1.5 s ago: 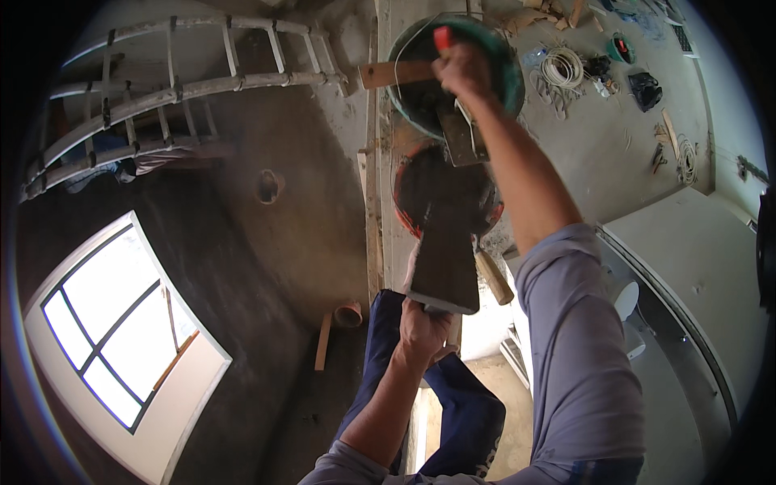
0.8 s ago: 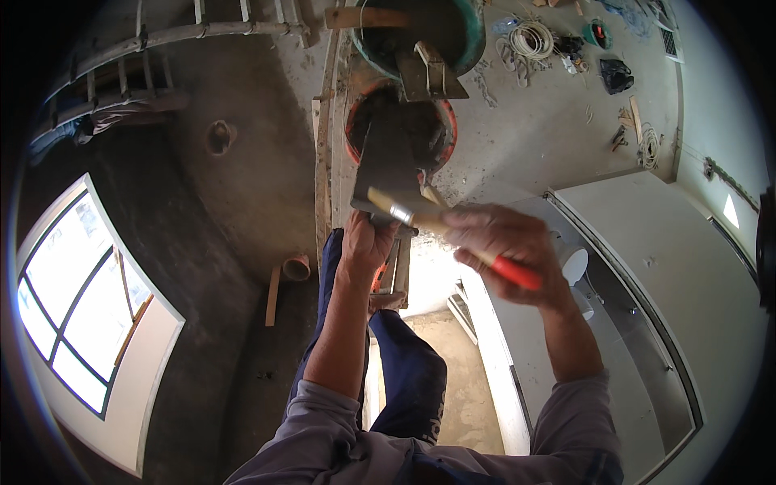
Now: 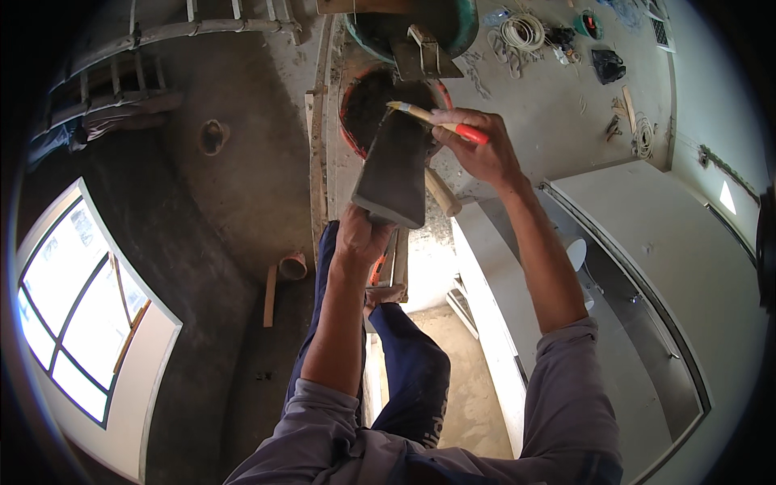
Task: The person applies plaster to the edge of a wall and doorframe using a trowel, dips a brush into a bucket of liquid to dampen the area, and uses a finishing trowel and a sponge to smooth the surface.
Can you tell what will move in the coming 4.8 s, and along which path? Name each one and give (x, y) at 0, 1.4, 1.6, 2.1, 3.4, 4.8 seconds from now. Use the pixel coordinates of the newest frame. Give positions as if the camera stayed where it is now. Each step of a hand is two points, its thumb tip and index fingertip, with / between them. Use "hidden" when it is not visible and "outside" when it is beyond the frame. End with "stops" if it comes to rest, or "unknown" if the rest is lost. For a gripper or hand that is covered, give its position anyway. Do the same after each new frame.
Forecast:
dark rectangular sponge float: (393, 172) (374, 170) (359, 175) (377, 166) (388, 184) (397, 178)
wide paintbrush with red-tipped handle: (436, 120) (451, 129) (457, 159) (443, 129) (451, 146) (468, 92)
left hand: (367, 186)/(383, 172) (358, 187)/(373, 176) (353, 187)/(366, 177) (355, 185)/(375, 179) (378, 194)/(355, 171) (384, 203)/(381, 176)
right hand: (440, 132)/(437, 119) (455, 140)/(456, 126) (466, 188)/(470, 170) (448, 143)/(448, 128) (477, 137)/(472, 135) (492, 84)/(490, 81)

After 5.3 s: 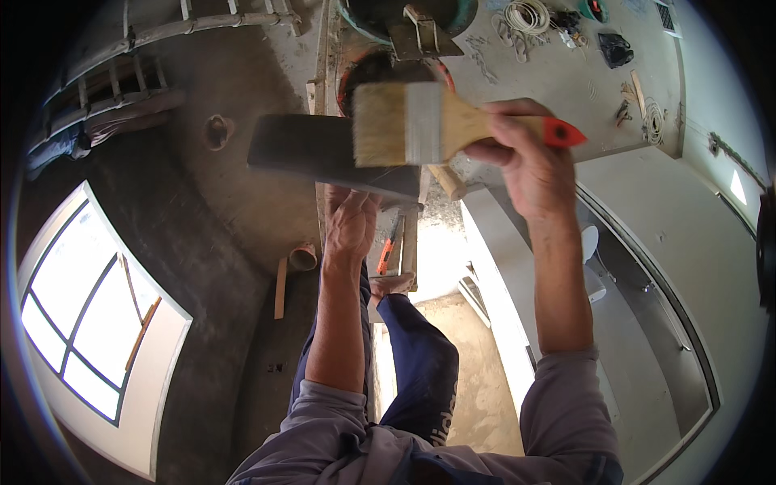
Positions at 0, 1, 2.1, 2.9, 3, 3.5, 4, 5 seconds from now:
dark rectangular sponge float: (330, 154) (314, 152) (350, 143) (345, 143) (348, 143) (366, 139) (377, 152) (380, 138)
wide paintbrush with red-tipped handle: (456, 125) (487, 4) (445, 81) (477, 103) (499, 106) (489, 79) (468, 99) (470, 3)
left hand: (367, 182)/(358, 157) (341, 173)/(341, 152) (345, 153)/(364, 139) (340, 159)/(361, 140) (342, 159)/(363, 141) (343, 168)/(361, 156) (346, 179)/(361, 170) (353, 171)/(366, 161)
right hand: (499, 119)/(489, 111) (483, 6)/(485, 1) (491, 84)/(475, 74) (509, 108)/(500, 99) (526, 116)/(515, 106) (500, 82)/(495, 77) (487, 95)/(479, 92) (461, 5)/(462, 2)

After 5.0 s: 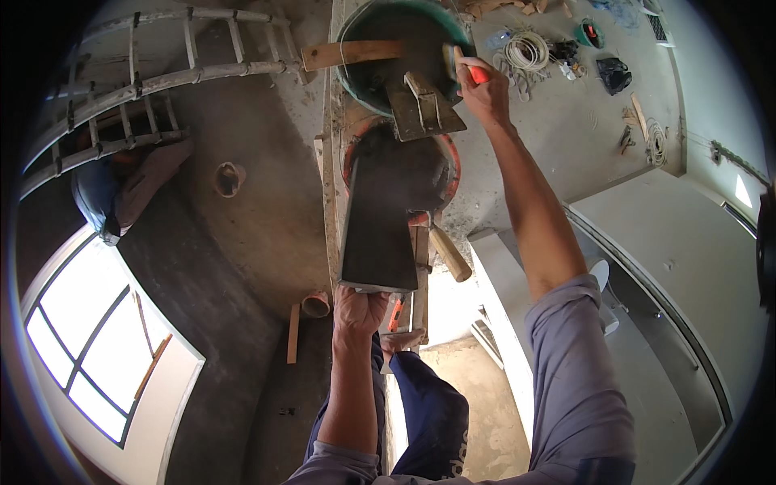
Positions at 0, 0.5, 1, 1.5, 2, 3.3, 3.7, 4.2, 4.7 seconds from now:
dark rectangular sponge float: (380, 226) (387, 226) (385, 226) (568, 312) hidden hidden hidden hidden hidden
wide paintbrush with red-tipped handle: (463, 67) (442, 88) (466, 92) hidden hidden hidden hidden hidden hidden
left hand: (355, 260)/(368, 249) (358, 257)/(371, 245) (375, 254)/(380, 238) (548, 349)/(566, 277) unknown
right hand: (454, 66)/(456, 62) (459, 99)/(445, 86) (504, 277)/(506, 261) (472, 442)/(473, 430) unknown

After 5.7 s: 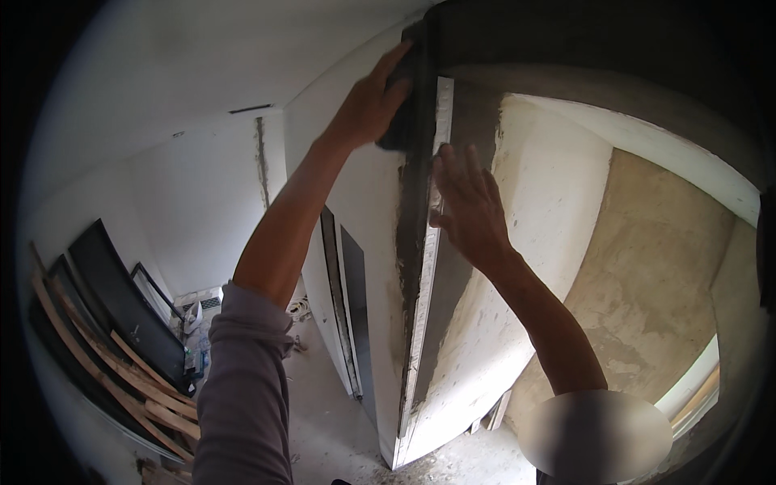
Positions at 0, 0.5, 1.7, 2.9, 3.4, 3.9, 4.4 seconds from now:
dark rectangular sponge float: (406, 87) (403, 121) (400, 88) (394, 108) (397, 94) (401, 83) (362, 142)
left hand: (405, 88)/(402, 48) (397, 112)/(394, 73) (402, 84)/(397, 45) (389, 103)/(383, 66) (393, 88)/(387, 53) (401, 76)/(397, 39) (361, 138)/(354, 102)

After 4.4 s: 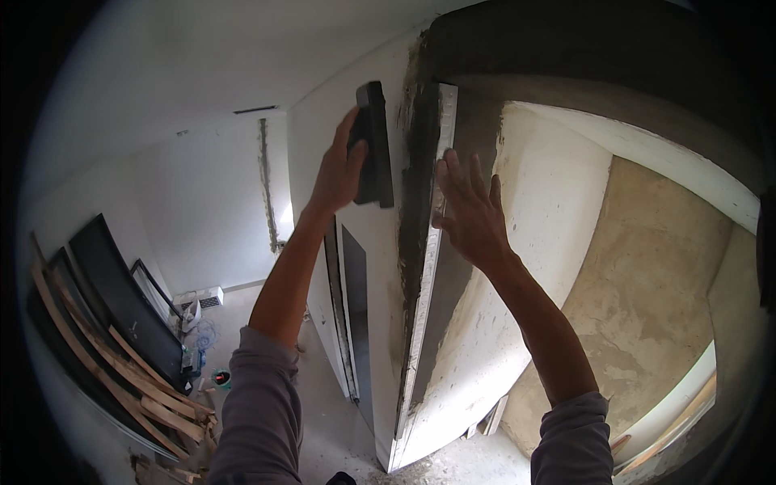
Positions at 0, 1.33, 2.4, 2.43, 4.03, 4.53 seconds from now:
dark rectangular sponge float: (373, 145) (405, 152) (403, 208) (408, 177) (412, 231) (391, 312)
left hand: (373, 141)/(367, 107) (402, 145)/(401, 107) (393, 204)/(388, 165) (399, 182)/(392, 143) (414, 243)/(410, 205) (389, 322)/(381, 290)

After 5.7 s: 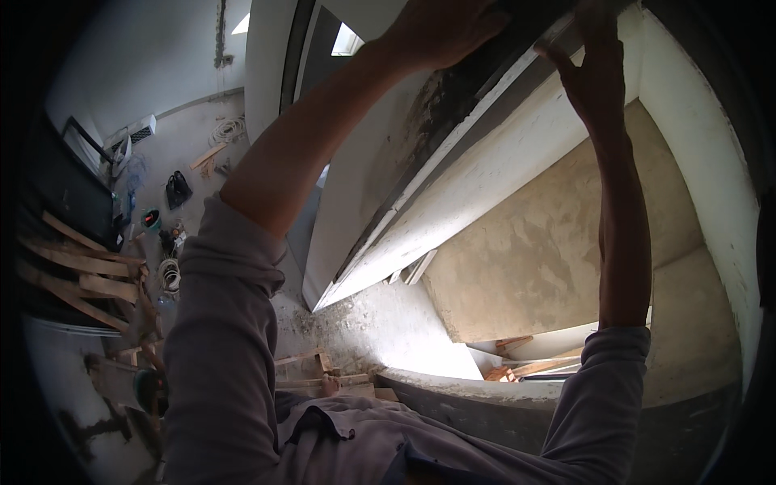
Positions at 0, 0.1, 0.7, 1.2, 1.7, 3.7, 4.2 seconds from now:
dark rectangular sponge float: (503, 27) (483, 62) (493, 0) (461, 52) (417, 56) (286, 273) (239, 359)
left hand: (497, 18)/outside (492, 54)/(502, 7) outside (446, 59)/(454, 17) (404, 56)/(401, 14) (266, 274)/(268, 259) (227, 367)/(233, 353)

